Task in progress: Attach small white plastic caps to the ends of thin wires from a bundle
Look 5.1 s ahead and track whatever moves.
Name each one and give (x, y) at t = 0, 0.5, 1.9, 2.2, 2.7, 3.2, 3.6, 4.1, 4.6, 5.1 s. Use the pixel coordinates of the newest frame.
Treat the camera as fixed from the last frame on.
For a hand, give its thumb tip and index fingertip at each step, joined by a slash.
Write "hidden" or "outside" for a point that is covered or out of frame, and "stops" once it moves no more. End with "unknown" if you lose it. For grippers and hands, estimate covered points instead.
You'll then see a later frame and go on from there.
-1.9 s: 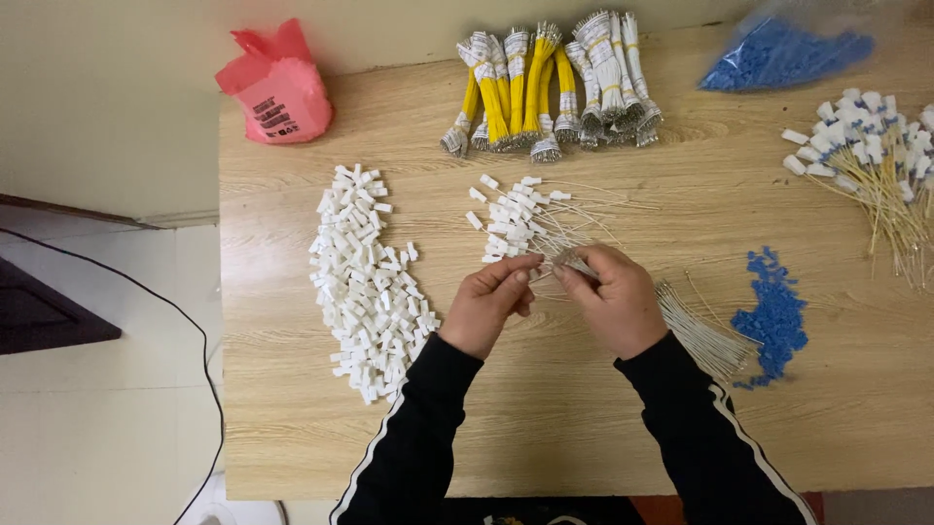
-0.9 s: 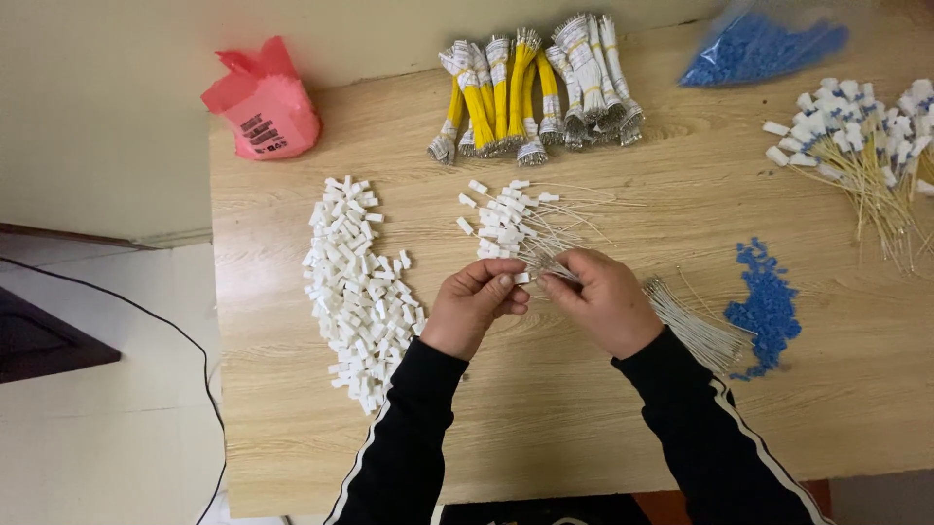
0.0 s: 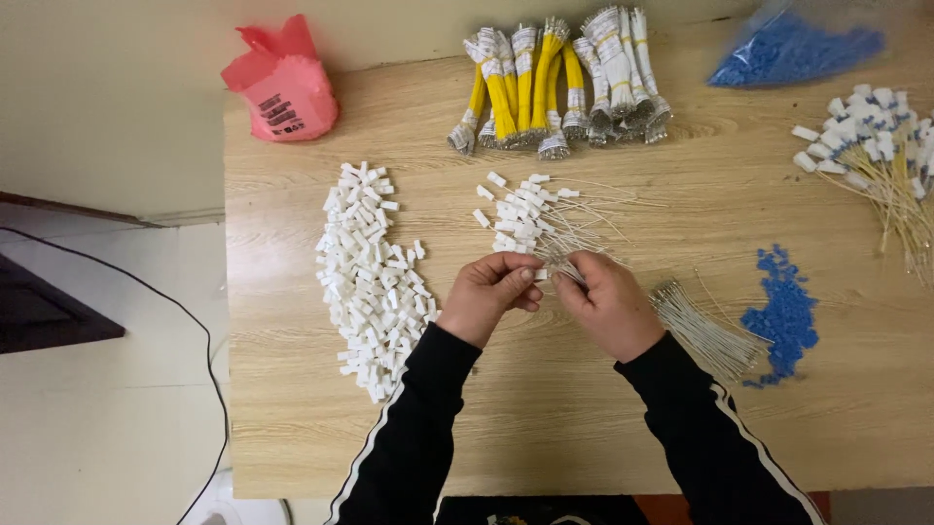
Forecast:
bundle of thin white wires: (566, 268) (673, 213) (552, 257) (552, 264) (556, 260) (559, 266) stops
small white plastic cap: (540, 274) (530, 244) hidden hidden hidden hidden hidden hidden hidden hidden
small white plastic cap: hidden hidden (513, 261) (522, 265) (527, 270) stops
left hand: (530, 272)/(537, 263) (531, 263)/(532, 251) (511, 269)/(515, 252) (519, 265)/(523, 261) (521, 271)/(527, 275) (520, 271)/(525, 273) (513, 267)/(523, 260) (518, 276)/(519, 253) (520, 279)/(525, 263) (514, 279)/(519, 262)
right hand: (560, 277)/(562, 272) (661, 217)/(646, 214) (553, 267)/(552, 272) (556, 272)/(551, 276) (551, 268)/(547, 279) (545, 282)/(544, 276) (552, 271)/(554, 279) (551, 272)/(554, 263) (543, 280)/(550, 275) (553, 279)/(559, 272)

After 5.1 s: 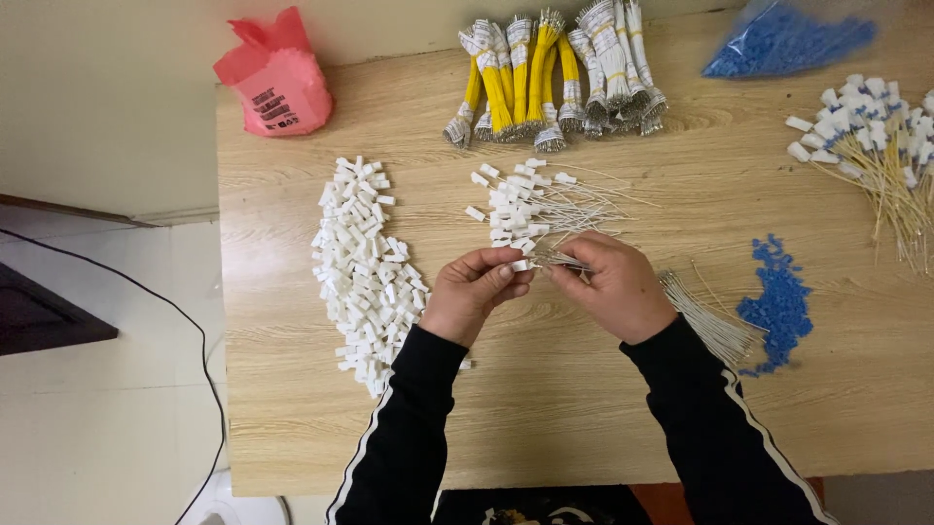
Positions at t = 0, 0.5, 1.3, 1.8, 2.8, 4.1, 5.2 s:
bundle of thin white wires: (560, 258) (558, 261) (553, 258) (625, 197) (568, 243) (549, 258) (553, 254)
small white plastic cap: (521, 265) (522, 267) (525, 264) (512, 219) hidden hidden hidden
left hand: (511, 270)/(517, 254) (512, 270)/(518, 257) (516, 266)/(522, 253) (509, 238)/(509, 224) (447, 258)/(445, 250) (523, 255)/(528, 260) (512, 252)/(517, 243)
right hand: (551, 270)/(556, 263) (546, 272)/(551, 265) (539, 268)/(543, 264) (609, 199)/(622, 214) (564, 250)/(565, 269) (540, 264)/(546, 254) (540, 263)/(548, 254)

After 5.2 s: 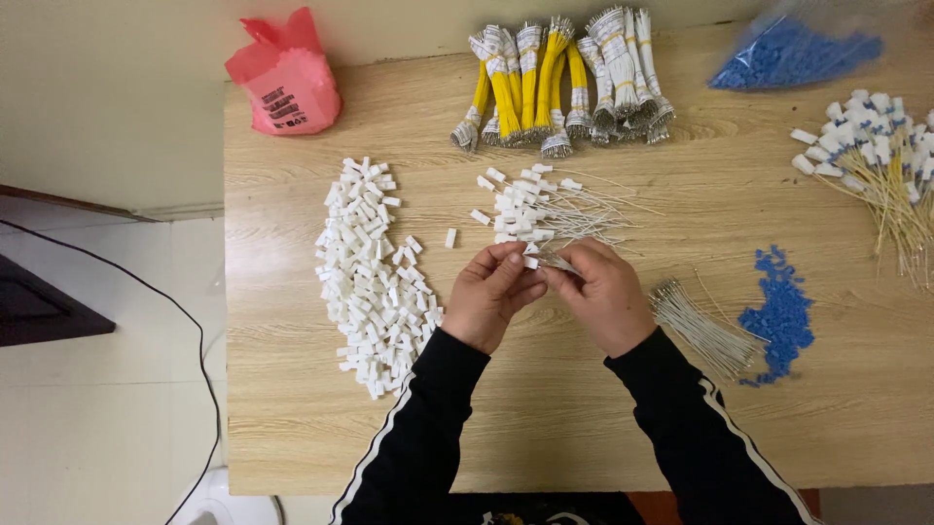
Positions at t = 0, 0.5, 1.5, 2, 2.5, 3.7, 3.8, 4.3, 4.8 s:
bundle of thin white wires: (558, 261) (560, 256) (580, 241) (561, 257) stops
small white plastic cap: (450, 238) (450, 238) (457, 232) (537, 257) (534, 261) stops
left hand: (516, 258)/(521, 249) (521, 256)/(524, 248) (459, 241)/(450, 231) (534, 259)/(537, 258) (533, 267)/(537, 268) (515, 268)/(526, 253) (514, 265)/(527, 252) (514, 254)/(533, 257) (515, 251)/(529, 254)
right hand: (544, 270)/(552, 261) (553, 259)/(556, 263) (578, 245)/(572, 262) (561, 267)/(562, 276) (553, 275)/(562, 273) (559, 268)/(563, 257) (561, 264)/(565, 256) (560, 270)/(559, 257) (557, 268)/(557, 255)

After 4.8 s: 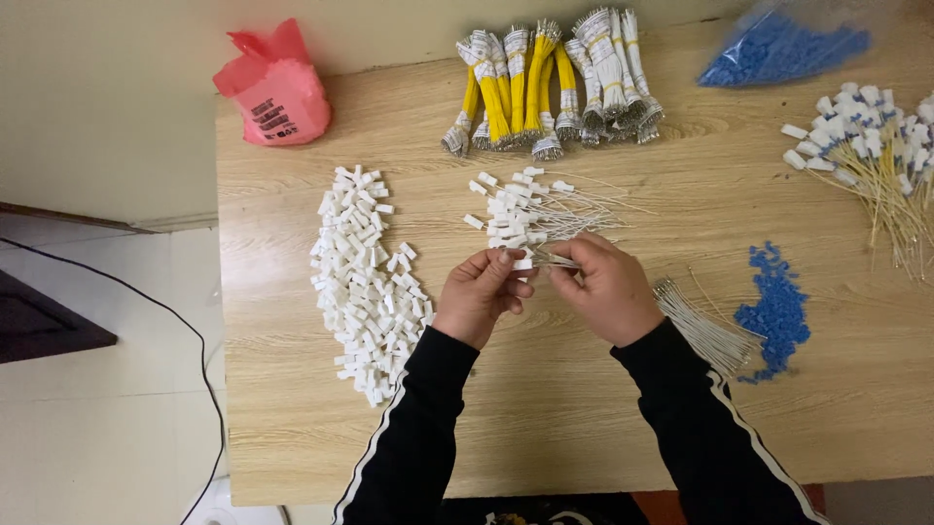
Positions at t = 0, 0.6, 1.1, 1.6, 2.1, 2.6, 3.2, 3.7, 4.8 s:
bundle of thin white wires: (558, 260) (563, 265) (568, 262) (557, 261) (644, 205) (569, 253) (560, 270) (561, 269) (568, 257)
left hand: (509, 252)/(523, 255) (509, 250)/(526, 256) (519, 251)/(531, 256) (518, 248)/(527, 254) (525, 244)/(498, 218) (424, 246)/(423, 231) (531, 264)/(534, 260) (531, 260)/(536, 262) (505, 247)/(510, 234)
right hand: (551, 269)/(550, 256) (556, 273)/(558, 262) (557, 270)/(559, 257) (557, 272)/(553, 256) (636, 210)/(627, 207) (568, 261)/(565, 263) (555, 277)/(555, 274) (557, 277)/(555, 273) (552, 270)/(552, 261)

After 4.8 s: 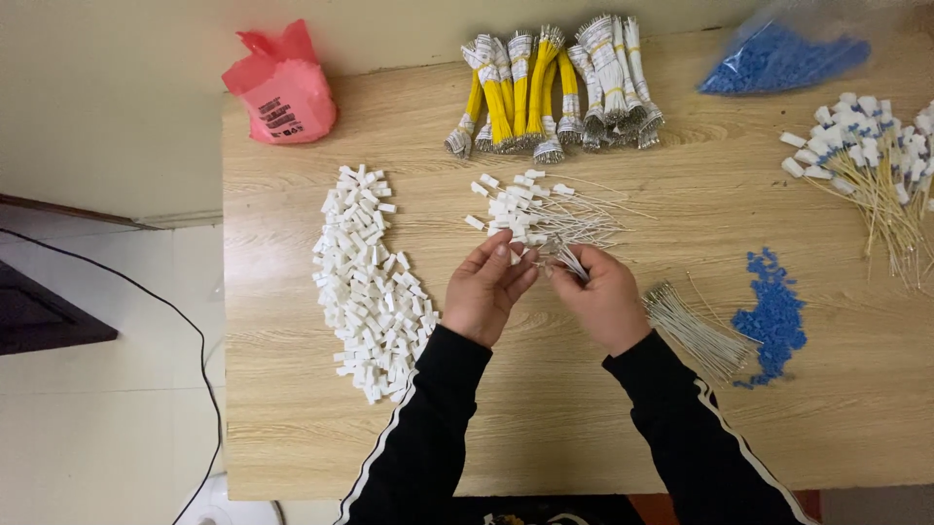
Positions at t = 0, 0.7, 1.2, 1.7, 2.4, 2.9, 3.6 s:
bundle of thin white wires: (566, 258) (552, 266) (552, 260) (599, 228) (553, 253) (550, 257) (563, 265)
small white plastic cap: (517, 255) (526, 256) (528, 256) (513, 232) hidden hidden hidden
left hand: (505, 248)/(510, 235) (521, 252)/(517, 262) (520, 248)/(517, 259) (523, 238)/(505, 231) (422, 268)/(420, 254) (515, 265)/(520, 251) (530, 259)/(530, 262)
right hand: (551, 270)/(551, 262) (542, 273)/(549, 267) (543, 267)/(548, 259) (587, 222)/(581, 228) (557, 263)/(552, 263) (549, 264)/(545, 271) (544, 271)/(552, 267)

